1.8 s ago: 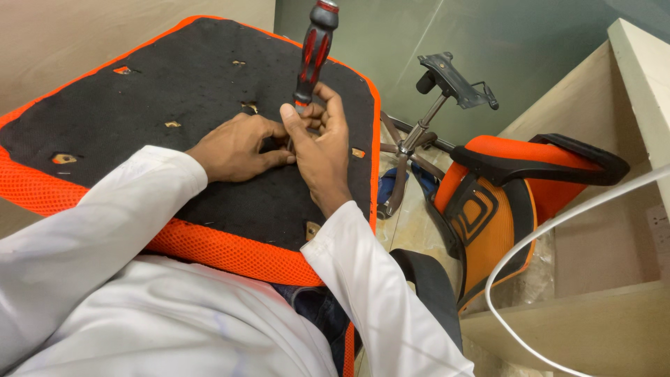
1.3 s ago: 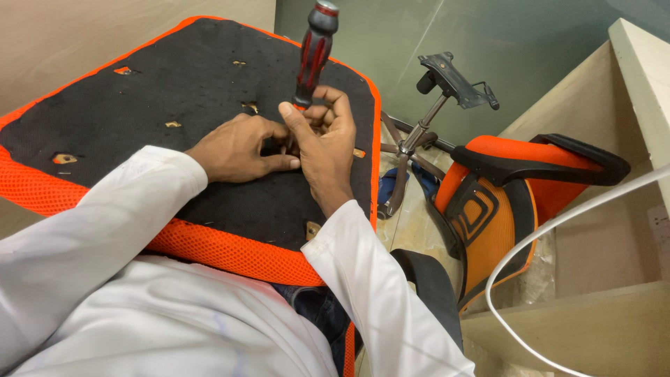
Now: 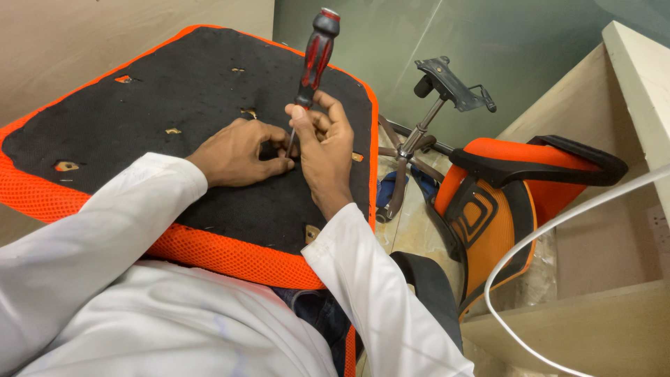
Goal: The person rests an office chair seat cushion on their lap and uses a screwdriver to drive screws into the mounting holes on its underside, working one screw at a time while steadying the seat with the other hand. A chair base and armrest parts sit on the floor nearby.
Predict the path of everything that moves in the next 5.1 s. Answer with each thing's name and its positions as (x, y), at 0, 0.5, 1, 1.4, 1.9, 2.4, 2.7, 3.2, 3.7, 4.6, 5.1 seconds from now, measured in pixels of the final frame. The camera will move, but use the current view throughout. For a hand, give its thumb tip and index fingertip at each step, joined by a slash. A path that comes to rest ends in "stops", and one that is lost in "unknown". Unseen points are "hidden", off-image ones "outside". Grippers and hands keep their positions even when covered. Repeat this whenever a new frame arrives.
red and black screwdriver: (310, 82) (308, 81) (288, 80) (300, 77) (307, 82) (302, 79) (302, 82) (305, 79) (303, 83) (304, 82) (308, 87)
right hand: (293, 108)/(307, 93) (298, 109)/(297, 91) (279, 118)/(296, 97) (299, 109)/(298, 86) (285, 114)/(298, 90) (297, 111)/(301, 88) (283, 116)/(304, 93) (300, 109)/(302, 79) (281, 118)/(300, 91) (281, 115)/(293, 96) (282, 117)/(304, 99)

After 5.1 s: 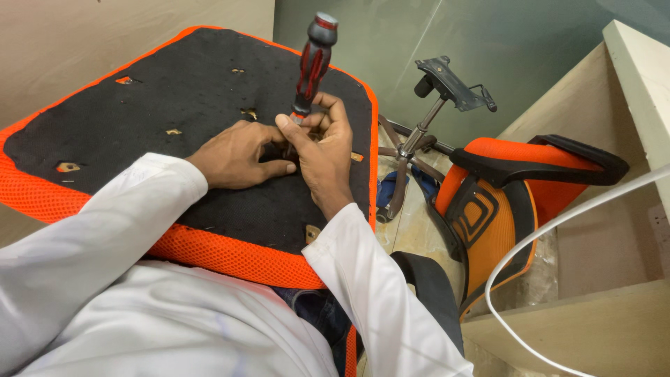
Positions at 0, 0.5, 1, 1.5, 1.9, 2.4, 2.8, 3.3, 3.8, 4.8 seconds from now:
red and black screwdriver: (308, 87) (319, 90) (316, 84) (298, 86) (314, 83) (290, 81) (321, 87) (302, 79) (319, 87) (302, 86)
left hand: (288, 170)/(280, 160) (290, 167)/(284, 162) (289, 167)/(291, 159) (291, 167)/(285, 158) (290, 164)/(297, 152) (292, 164)/(284, 155) (294, 163)/(300, 149) (295, 166)/(289, 154) stops
right hand: (282, 117)/(304, 100) (283, 116)/(295, 96) (306, 104)/(301, 83) (276, 115)/(292, 100) (305, 113)/(300, 86) (278, 117)/(295, 98) (286, 113)/(305, 97) (297, 111)/(304, 87) (291, 113)/(300, 92) (277, 116)/(292, 106)

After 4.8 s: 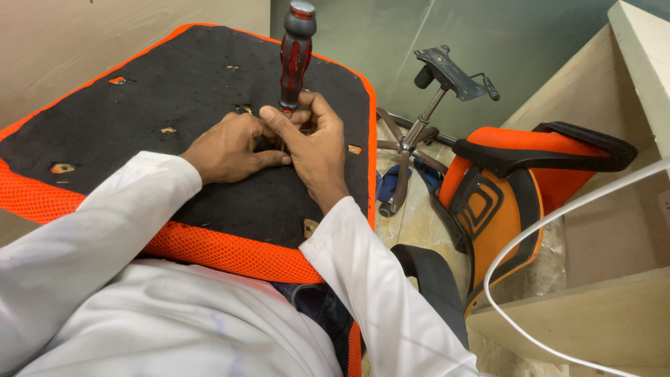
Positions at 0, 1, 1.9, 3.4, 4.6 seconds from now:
red and black screwdriver: (292, 80) (282, 75) (305, 73) (277, 74) (311, 78)
right hand: (268, 110)/(283, 101) (271, 111)/(286, 91) (298, 107)/(291, 87) (271, 115)/(291, 91) (302, 96)/(288, 82)

